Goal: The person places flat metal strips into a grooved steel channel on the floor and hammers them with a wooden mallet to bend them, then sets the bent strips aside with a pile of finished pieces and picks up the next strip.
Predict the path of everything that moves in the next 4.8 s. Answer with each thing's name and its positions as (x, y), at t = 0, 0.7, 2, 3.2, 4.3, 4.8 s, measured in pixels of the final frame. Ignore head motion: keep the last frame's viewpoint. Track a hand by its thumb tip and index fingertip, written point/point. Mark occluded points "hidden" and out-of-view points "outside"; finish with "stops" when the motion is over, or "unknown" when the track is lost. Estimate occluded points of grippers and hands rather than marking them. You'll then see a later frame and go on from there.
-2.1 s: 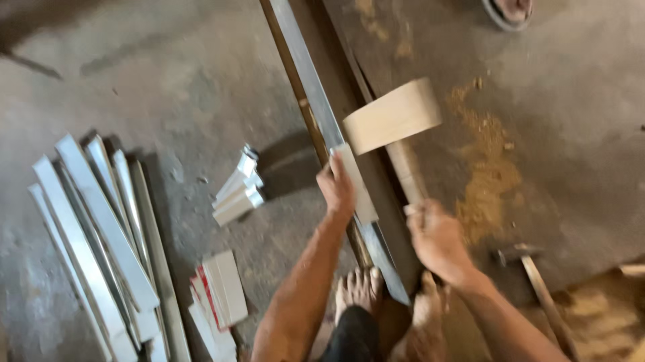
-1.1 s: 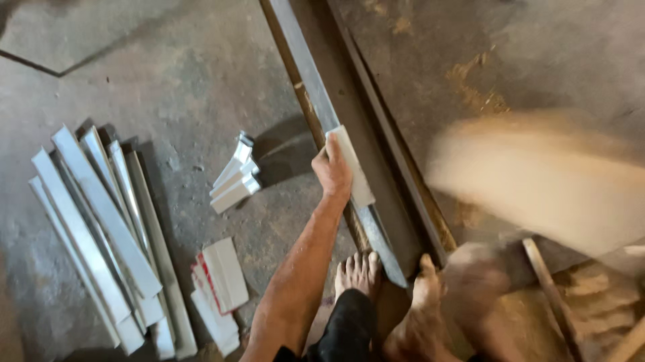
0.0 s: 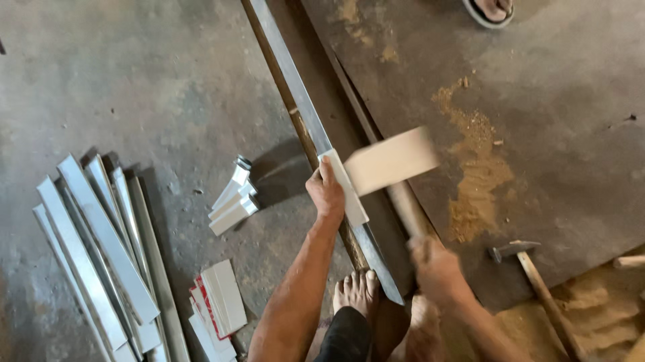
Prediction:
wooden mallet: (391, 162) (394, 122) (419, 228) (422, 167) (496, 148) (383, 173)
short metal strip: (346, 188) (346, 194) (327, 171) (348, 192) (352, 203) (355, 204)
left hand: (327, 159)/(339, 169) (328, 163)/(337, 175) (322, 163)/(314, 163) (340, 181)/(334, 188) (360, 230)/(360, 239) (361, 230)/(358, 239)
right hand: (436, 232)/(435, 230) (426, 199)/(419, 208) (454, 322)/(462, 312) (433, 258)/(432, 254) (409, 239)/(424, 240) (425, 261)/(435, 264)

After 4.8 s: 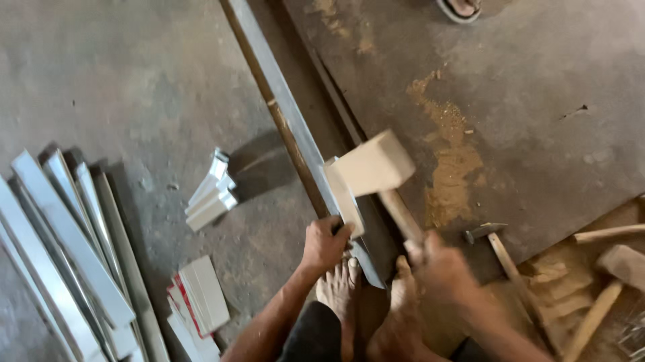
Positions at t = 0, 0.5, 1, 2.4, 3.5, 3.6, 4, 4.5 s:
wooden mallet: (371, 167) (407, 122) (399, 189) (523, 158) (579, 114) (588, 199) (418, 172) (448, 186)
short metal strip: (344, 199) (357, 251) (340, 211) (341, 214) (348, 202) (349, 202) (349, 200) (308, 202)
left hand: (351, 224)/(348, 234) (354, 264)/(353, 253) (341, 210)/(345, 210) (350, 211)/(351, 209) (340, 200)/(336, 199) (340, 200)/(336, 200) (338, 199)/(334, 201) (300, 209)/(305, 209)
right hand: (415, 253)/(424, 255) (376, 234)/(389, 227) (433, 276)/(429, 274) (472, 236)/(456, 251) (518, 272)/(514, 269) (453, 270)/(461, 266) (424, 276)/(432, 260) (371, 274)/(370, 263)

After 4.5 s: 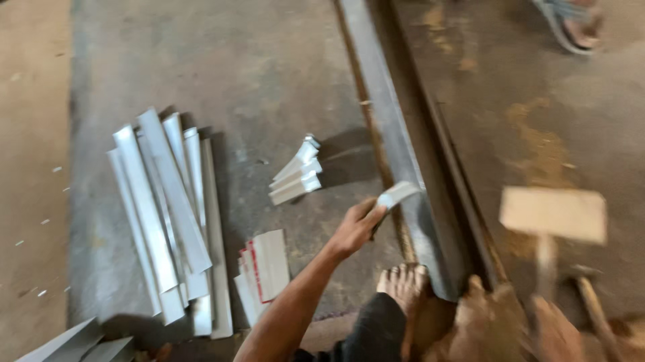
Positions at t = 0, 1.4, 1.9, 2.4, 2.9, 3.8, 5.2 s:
wooden mallet: (552, 214) (561, 240) (561, 240) (561, 240) (561, 240) (561, 240) (644, 200)
short metal strip: (389, 202) (295, 190) stops
short metal strip: (272, 262) (259, 252) (316, 244) (401, 236) (410, 235) (422, 221) (414, 173)
left hand: (381, 206)/(384, 208) (261, 277)/(247, 267) (334, 258)/(334, 255) (400, 204)/(392, 181) (397, 185)/(407, 183) (421, 198)/(418, 216) (405, 151)/(411, 166)
right hand: (454, 284)/(451, 274) (438, 292)/(439, 269) (435, 292)/(437, 262) (423, 276)/(426, 249) (425, 285)/(432, 250) (432, 271)/(441, 234) (568, 301)/(557, 298)

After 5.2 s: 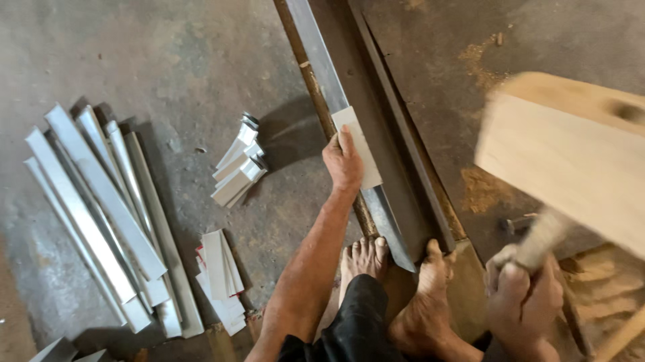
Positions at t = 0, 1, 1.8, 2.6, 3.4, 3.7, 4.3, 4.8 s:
wooden mallet: (569, 156) (430, 186) (381, 79) (441, 94) (449, 182) (443, 162) (444, 31) (609, 86)
short metal strip: (359, 148) (352, 154) (357, 144) (355, 146) (330, 158) (346, 153) (352, 147) (351, 147)
left hand: (344, 128)/(355, 142) (338, 132)/(345, 146) (342, 121)/(352, 133) (341, 126)/(351, 136) (322, 137)/(329, 149) (334, 130)/(345, 139) (339, 122)/(347, 135) (339, 123)/(347, 134)
right hand: (504, 262)/(497, 258) (448, 273)/(455, 271) (425, 152)/(418, 166) (452, 194)/(446, 193) (459, 267)/(462, 265) (455, 244)/(452, 256) (438, 151)/(431, 170) (482, 188)/(462, 205)

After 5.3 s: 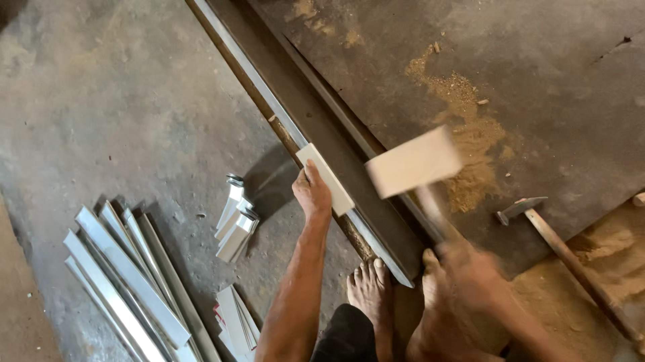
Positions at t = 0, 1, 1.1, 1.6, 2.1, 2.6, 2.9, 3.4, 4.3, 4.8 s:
wooden mallet: (414, 163) (464, 173) (464, 173) (474, 169) (525, 183) (395, 168) (405, 182) (399, 174) (387, 159) (402, 120)
short metal strip: (326, 180) (344, 213) (345, 210) (335, 180) (336, 181) (336, 180) (319, 203) (192, 284) (314, 185) (339, 165)
left hand: (311, 161)/(323, 172) (311, 183)/(333, 192) (316, 185)/(339, 196) (308, 161)/(328, 169) (308, 161)/(329, 168) (312, 162)/(329, 166) (291, 186)/(307, 184) (151, 286)/(180, 273) (286, 169)/(305, 176) (313, 146)/(332, 155)
right hand: (443, 244)/(443, 252) (374, 260)/(367, 223) (373, 261)/(367, 223) (478, 247)/(495, 243) (458, 266)/(467, 258) (431, 247)/(446, 244) (414, 252)/(429, 241) (367, 289)/(366, 262) (417, 234)/(432, 225) (451, 214)/(455, 221)

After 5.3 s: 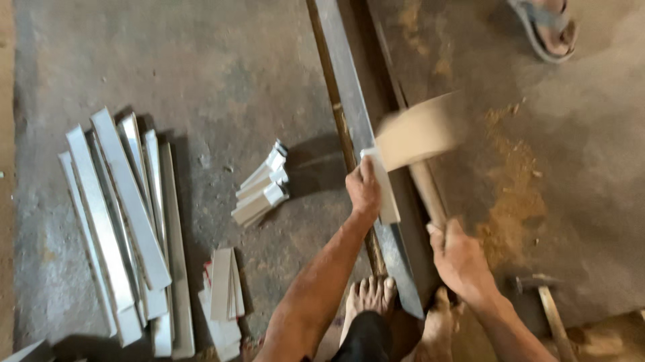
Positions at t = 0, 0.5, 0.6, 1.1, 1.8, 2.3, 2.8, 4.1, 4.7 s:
wooden mallet: (418, 133) (420, 137) (487, 90) (635, 161) outside (592, 130) (523, 146) (460, 233) (579, 244)
left hand: (367, 157)/(379, 168) (370, 157)/(382, 168) (370, 157)/(381, 170) (369, 155)/(379, 175) (374, 161)/(382, 178) (374, 160)/(382, 177) (375, 162)/(378, 178) (378, 163)/(374, 161) (383, 163)/(375, 161)
right hand: (434, 224)/(447, 230) (446, 215)/(453, 226) (477, 211)/(476, 226) (484, 262)/(484, 259) (544, 252)/(521, 257) (485, 207)/(476, 221) (482, 242)/(473, 244) (485, 331)/(489, 332) (464, 304)/(473, 292)

